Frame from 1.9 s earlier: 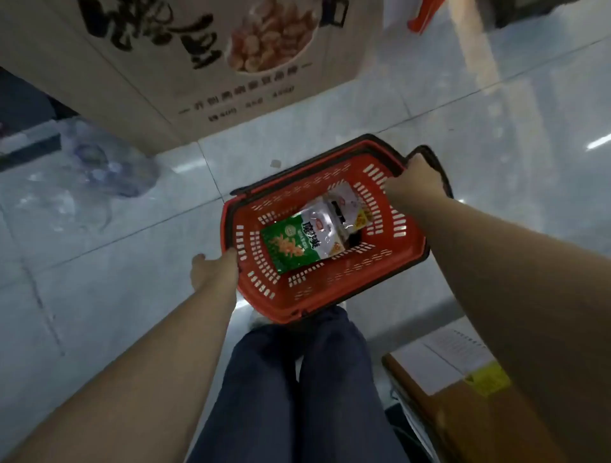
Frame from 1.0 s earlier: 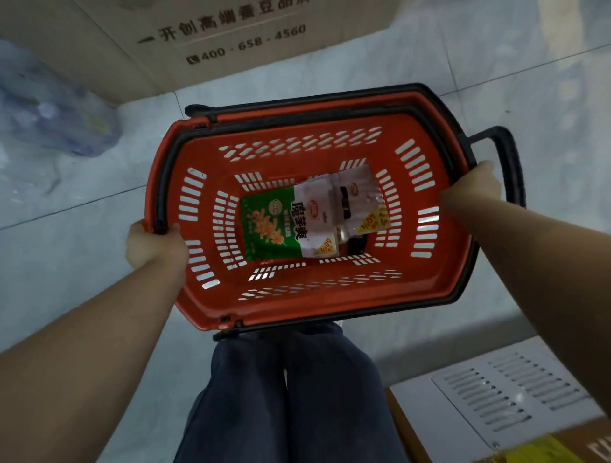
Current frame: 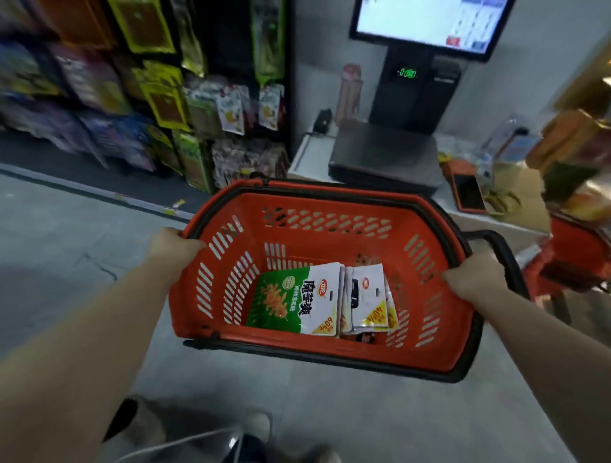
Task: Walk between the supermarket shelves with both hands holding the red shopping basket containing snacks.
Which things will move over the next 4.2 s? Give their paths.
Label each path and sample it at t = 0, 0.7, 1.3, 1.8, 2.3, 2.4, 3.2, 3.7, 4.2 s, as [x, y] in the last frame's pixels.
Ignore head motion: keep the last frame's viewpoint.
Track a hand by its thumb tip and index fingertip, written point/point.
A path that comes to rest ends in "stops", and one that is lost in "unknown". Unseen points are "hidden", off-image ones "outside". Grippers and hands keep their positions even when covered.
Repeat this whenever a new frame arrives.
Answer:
red shopping basket: [325, 282] [89, 178] outside outside outside outside outside outside outside
left hand: [208, 248]/[195, 248] outside outside outside outside outside outside outside outside
right hand: [435, 273]/[461, 272] [184, 114]/[199, 114] outside/[8, 35] outside outside outside outside outside outside

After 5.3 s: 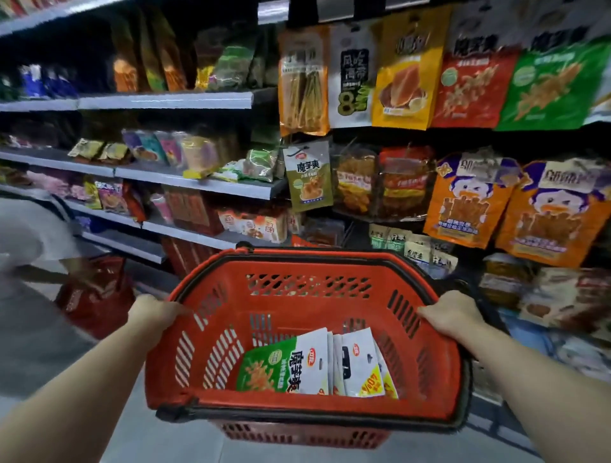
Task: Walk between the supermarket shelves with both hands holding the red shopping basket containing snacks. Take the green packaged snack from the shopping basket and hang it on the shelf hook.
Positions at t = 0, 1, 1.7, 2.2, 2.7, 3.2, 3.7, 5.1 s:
red shopping basket: [307, 342] [325, 394] [323, 390] stops
green and white snack packet: [284, 365] [284, 365] [284, 365] [317, 390] [320, 373] [323, 339] [299, 190] [555, 72]
left hand: [196, 310]/[178, 313] [280, 358]/[275, 359] [319, 373]/[324, 364] [324, 399]/[338, 377] [322, 370]/[326, 366] [327, 325]/[329, 321] [319, 194]/[323, 192] [512, 77]/[515, 80]
right hand: [413, 308]/[434, 321] [388, 401]/[403, 410] [356, 398]/[366, 389] [338, 415]/[338, 412] [340, 389]/[342, 384] [355, 336]/[353, 336] [367, 204]/[375, 209] [607, 89]/[593, 102]

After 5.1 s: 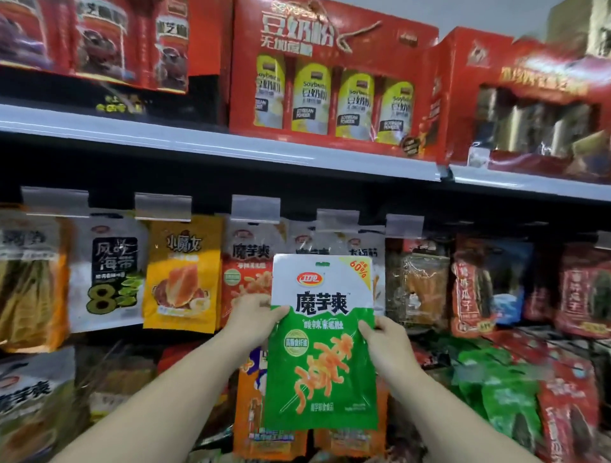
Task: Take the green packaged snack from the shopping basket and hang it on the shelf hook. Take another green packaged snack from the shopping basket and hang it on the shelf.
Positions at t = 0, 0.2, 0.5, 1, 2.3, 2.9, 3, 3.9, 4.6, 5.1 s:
green and white snack packet: [322, 342] [341, 311] [337, 286] [327, 289] [313, 273] stops
left hand: [286, 305]/[289, 309] [308, 283]/[310, 286] [304, 259]/[306, 266] [297, 258]/[302, 267] [277, 266]/[270, 270] [167, 410]/[159, 417] outside outside outside outside
right hand: [360, 320]/[354, 329] [375, 294]/[373, 289] [366, 271]/[364, 276] [352, 273]/[356, 273] [346, 271]/[353, 263] [257, 405]/[263, 389] outside/[231, 443] outside outside outside

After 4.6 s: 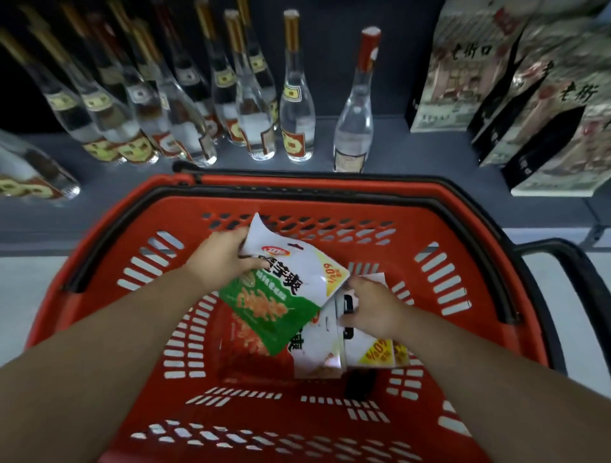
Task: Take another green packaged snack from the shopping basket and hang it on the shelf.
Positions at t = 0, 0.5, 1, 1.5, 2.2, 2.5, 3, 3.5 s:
green and white snack packet: [282, 284] [286, 177] hidden hidden hidden hidden hidden hidden
left hand: [268, 264]/[262, 241] [242, 189]/[249, 171] unknown
right hand: [338, 317]/[333, 288] [335, 185]/[362, 202] unknown

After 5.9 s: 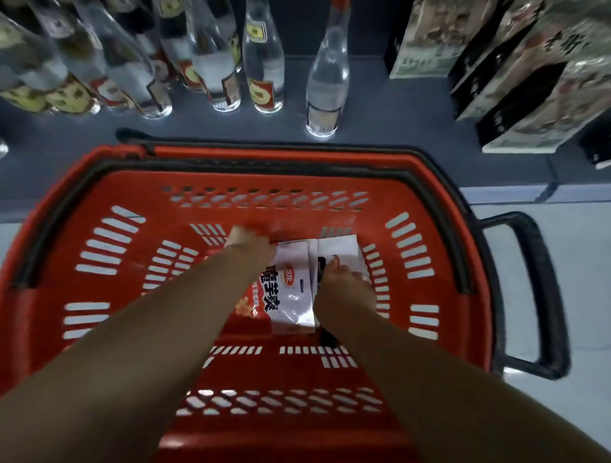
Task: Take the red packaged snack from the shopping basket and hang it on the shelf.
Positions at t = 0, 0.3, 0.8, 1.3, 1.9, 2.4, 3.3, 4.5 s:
red and white snack packet: [265, 289] [263, 294] [271, 240] [285, 213] hidden hidden hidden hidden
left hand: [250, 266]/[258, 249] [266, 288]/[273, 247] [258, 230]/[253, 213] [237, 216]/[248, 199] unknown
right hand: [329, 293]/[333, 262] [325, 278]/[324, 257] [302, 270]/[301, 250] [320, 206]/[317, 200] unknown

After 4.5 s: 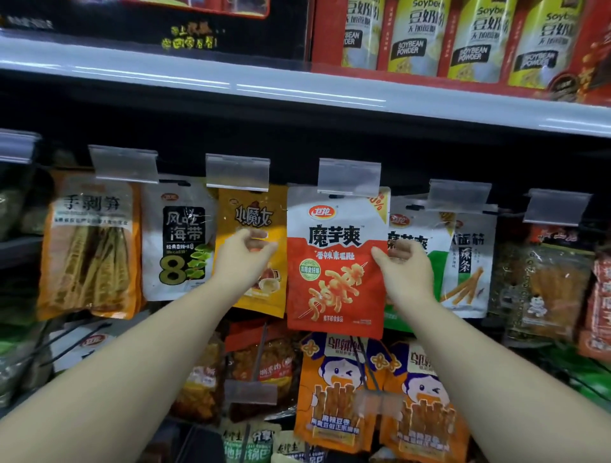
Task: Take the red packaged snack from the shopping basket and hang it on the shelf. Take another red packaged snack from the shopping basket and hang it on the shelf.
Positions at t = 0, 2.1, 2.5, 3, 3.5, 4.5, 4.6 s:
red and white snack packet: [337, 260] hidden hidden hidden hidden [255, 232] [255, 232]
left hand: [275, 239]/[268, 235] outside outside outside outside [98, 373]/[113, 367] [109, 360]/[123, 361]
right hand: [373, 247]/[391, 241] outside outside outside outside [217, 435]/[214, 440] [226, 426]/[222, 432]

